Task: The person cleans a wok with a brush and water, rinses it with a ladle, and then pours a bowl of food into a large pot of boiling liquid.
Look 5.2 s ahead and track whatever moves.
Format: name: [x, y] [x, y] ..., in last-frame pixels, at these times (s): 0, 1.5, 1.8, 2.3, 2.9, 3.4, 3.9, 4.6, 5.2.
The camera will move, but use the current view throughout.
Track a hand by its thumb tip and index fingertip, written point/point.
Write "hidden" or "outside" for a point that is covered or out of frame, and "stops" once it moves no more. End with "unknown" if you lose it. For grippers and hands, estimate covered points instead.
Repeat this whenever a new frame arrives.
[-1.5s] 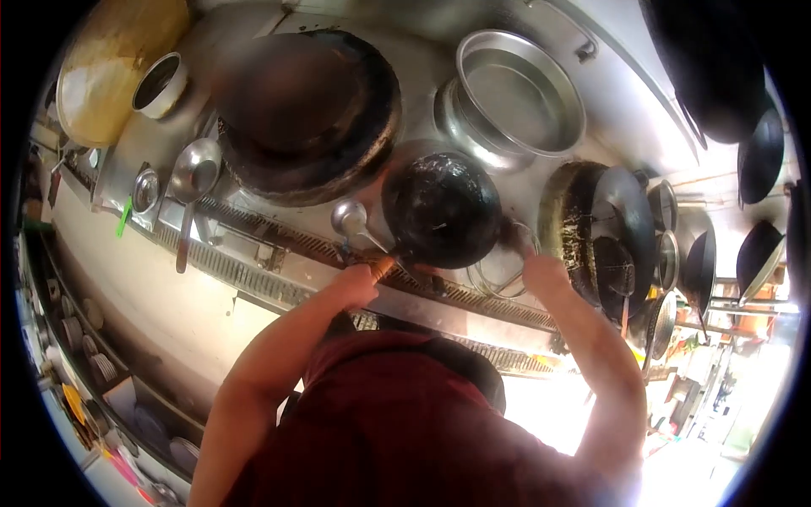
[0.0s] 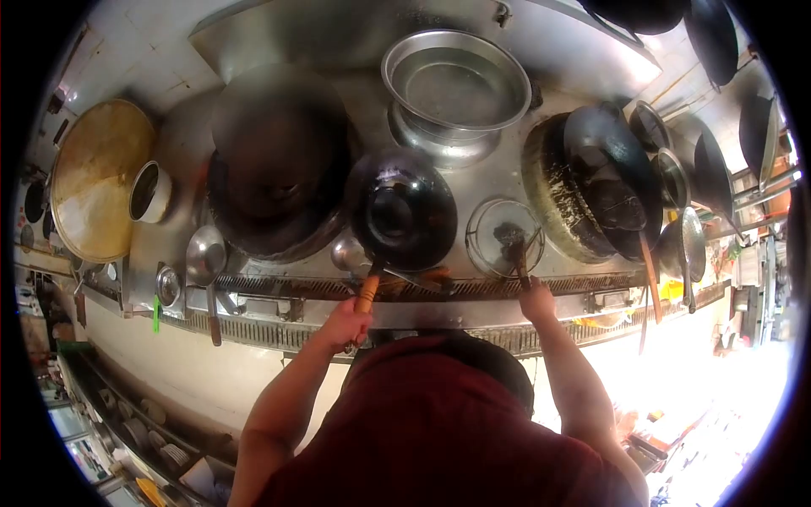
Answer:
black wok with wooden handle: [403, 213] [397, 215] [393, 209] [406, 224] [385, 194] [402, 199] [422, 204] [172, 352] [125, 438]
left hand: [370, 319]/[368, 312] [378, 318]/[367, 309] [384, 303]/[394, 298] [390, 329]/[386, 328] [355, 329]/[344, 319] [364, 327]/[354, 319] [371, 324]/[361, 318] [269, 433]/[269, 429] [197, 476]/[195, 473]
right hand: [525, 292]/[531, 283] [517, 293]/[530, 279] [526, 292]/[538, 277] [525, 292]/[539, 279] [524, 292]/[538, 278] [528, 294]/[543, 279] [531, 286]/[545, 270] [342, 343]/[338, 329] [204, 321]/[207, 325]

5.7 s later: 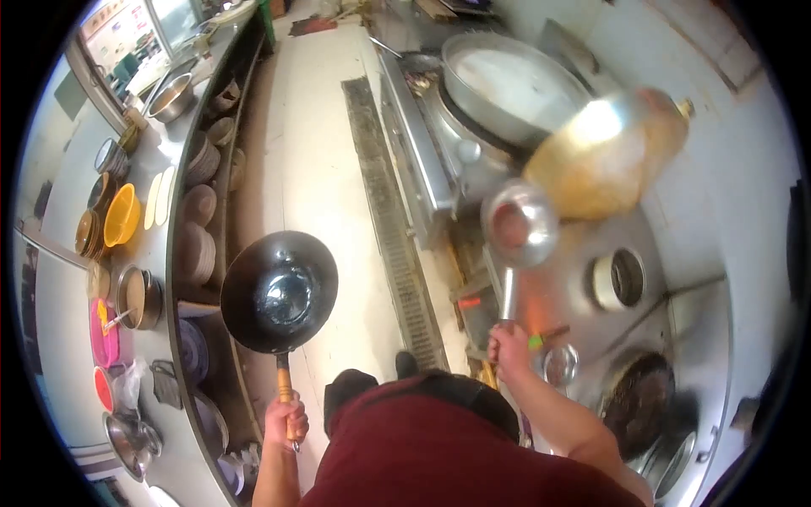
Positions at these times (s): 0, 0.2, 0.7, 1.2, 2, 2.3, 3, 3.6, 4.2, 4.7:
black wok with wooden handle: [280, 294] [238, 218] [256, 69] [276, 18] outside [447, 9] [480, 19] stops
large steel ladle: [520, 229] [422, 154] [396, 89] [378, 17] [422, 22] [421, 15] [435, 6] outside outside outside
left hand: [293, 405]/[292, 400] [250, 324]/[250, 322] [228, 129]/[229, 130] [253, 52]/[253, 54] outside [416, 8]/[414, 8] [417, 17]/[417, 20] [360, 20]/[358, 22] [363, 24]/[363, 27] [363, 29]/[364, 31]
right hand: [494, 331]/[498, 331] [414, 230]/[418, 233] [371, 122]/[372, 124] [356, 36]/[357, 36] [381, 30]/[381, 33] [379, 21]/[377, 22] [393, 9]/[391, 10] outside outside outside

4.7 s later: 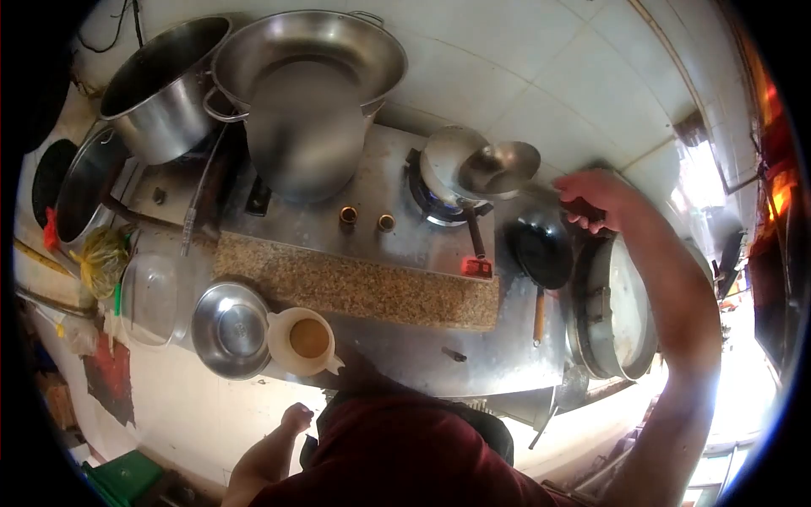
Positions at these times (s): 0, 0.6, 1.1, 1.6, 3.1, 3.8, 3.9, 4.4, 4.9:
large steel ladle: [502, 171] [492, 163] [472, 171] [471, 170] [480, 157] [571, 261] [573, 306] [590, 381] [590, 376]
left hand: [311, 417]/[312, 415] [311, 419]/[313, 417] [310, 419]/[310, 418] [308, 417]/[310, 416] [309, 423]/[309, 421] [335, 416]/[333, 418] [351, 417]/[345, 420] [357, 419]/[354, 422] [351, 424]/[344, 423]
right hand: [568, 196]/[557, 183] [542, 184]/[532, 177] [525, 180]/[517, 180] [520, 175]/[515, 179] [543, 214]/[535, 200] [616, 359]/[615, 341] [610, 386]/[607, 372] [600, 412]/[599, 410] [597, 409]/[600, 405]

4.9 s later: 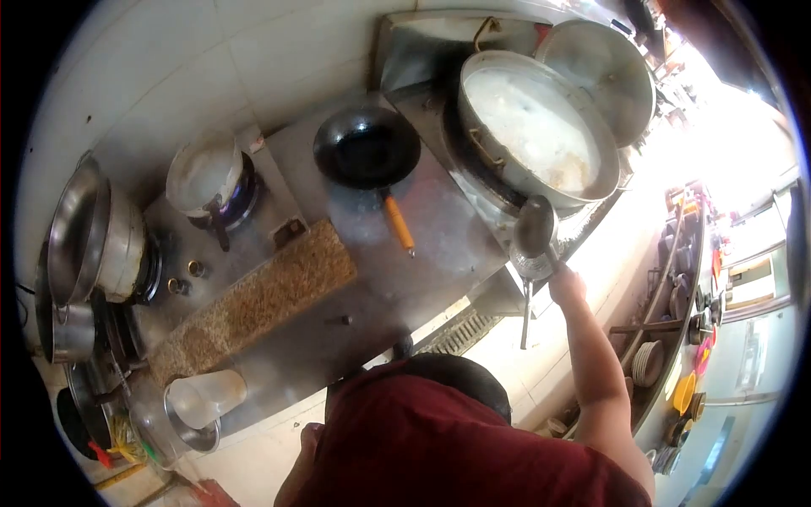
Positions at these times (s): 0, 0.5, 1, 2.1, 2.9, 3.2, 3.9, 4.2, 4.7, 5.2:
large steel ladle: [536, 231] [518, 231] [496, 212] [368, 154] [364, 155] [381, 150] stops
left hand: [326, 428]/[323, 429] [319, 425]/[316, 426] [317, 427]/[317, 428] [333, 451]/[332, 447] [331, 436]/[330, 436] [329, 420]/[327, 422] [371, 418]/[366, 410] [402, 400]/[396, 394] [483, 450]/[478, 442] [551, 415]/[547, 408]
right hand: [553, 276]/[557, 267] [551, 299]/[553, 275] [524, 291]/[531, 271] [378, 204]/[375, 206] [383, 227]/[380, 225] [436, 280]/[431, 275] [490, 483]/[485, 482] [481, 502]/[476, 500] outside [586, 501]/[583, 499]

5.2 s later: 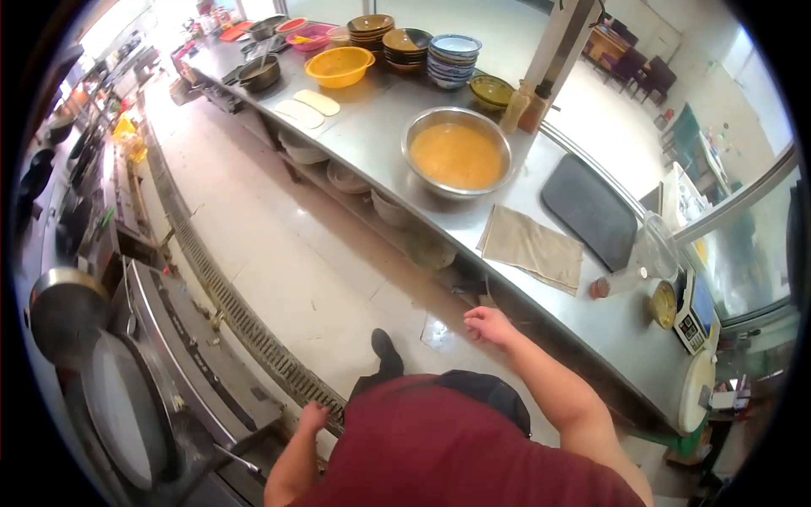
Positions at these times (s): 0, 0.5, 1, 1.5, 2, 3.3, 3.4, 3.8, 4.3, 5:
steel bowl of yellow food: [456, 153] [456, 153] [453, 153] [444, 153] [411, 157] [140, 318] [129, 326] [108, 355] [106, 374] [106, 376]
left hand: [327, 411]/[322, 412] [363, 239]/[359, 240] [407, 162]/[402, 165] [417, 183]/[415, 187] [357, 153]/[363, 169] [133, 366]/[144, 365] [127, 373]/[137, 371] [112, 398]/[121, 395] [119, 418]/[123, 409] [117, 417]/[123, 410]
right hand: [467, 323]/[465, 321] [481, 244]/[478, 247] [489, 185]/[493, 184] [493, 169]/[490, 163] [466, 157]/[459, 151] [142, 262]/[141, 265] [128, 272]/[128, 276] [101, 307]/[102, 312] [86, 329]/[92, 335] [87, 333]/[94, 339]

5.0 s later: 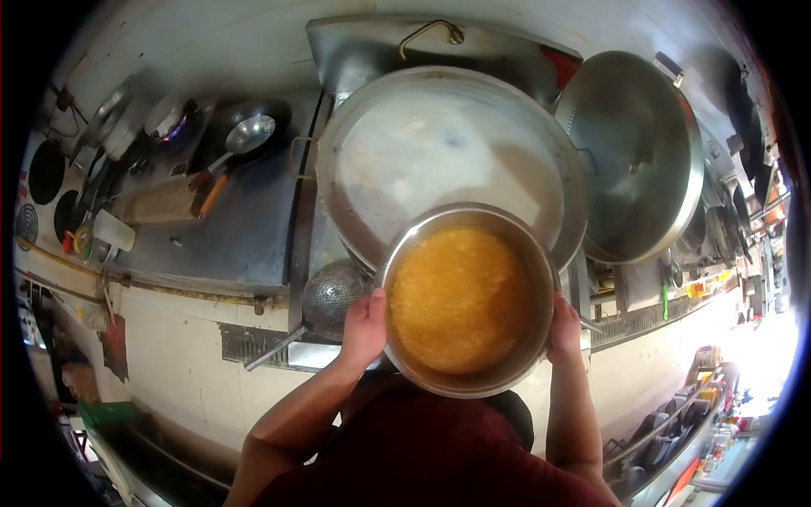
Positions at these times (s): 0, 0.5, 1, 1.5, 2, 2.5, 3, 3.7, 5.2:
steel bowl of yellow food: [466, 300] [466, 301] [466, 301] [467, 287] [482, 234] [477, 231] [477, 231] [478, 233] [440, 209]
left hand: [378, 292]/[389, 303] [378, 293]/[389, 302] [378, 292]/[388, 303] [379, 267]/[391, 282] [416, 260]/[419, 264] [410, 251]/[419, 260] [407, 249]/[412, 256] [414, 265]/[416, 269] [503, 263]/[510, 269]
right hand: [561, 294]/[542, 297] [561, 294]/[541, 294] [562, 294]/[543, 293] [560, 271]/[545, 269] [555, 208]/[550, 209] [543, 198]/[540, 202] [537, 186]/[533, 190] [536, 171]/[536, 174] [408, 195]/[409, 180]

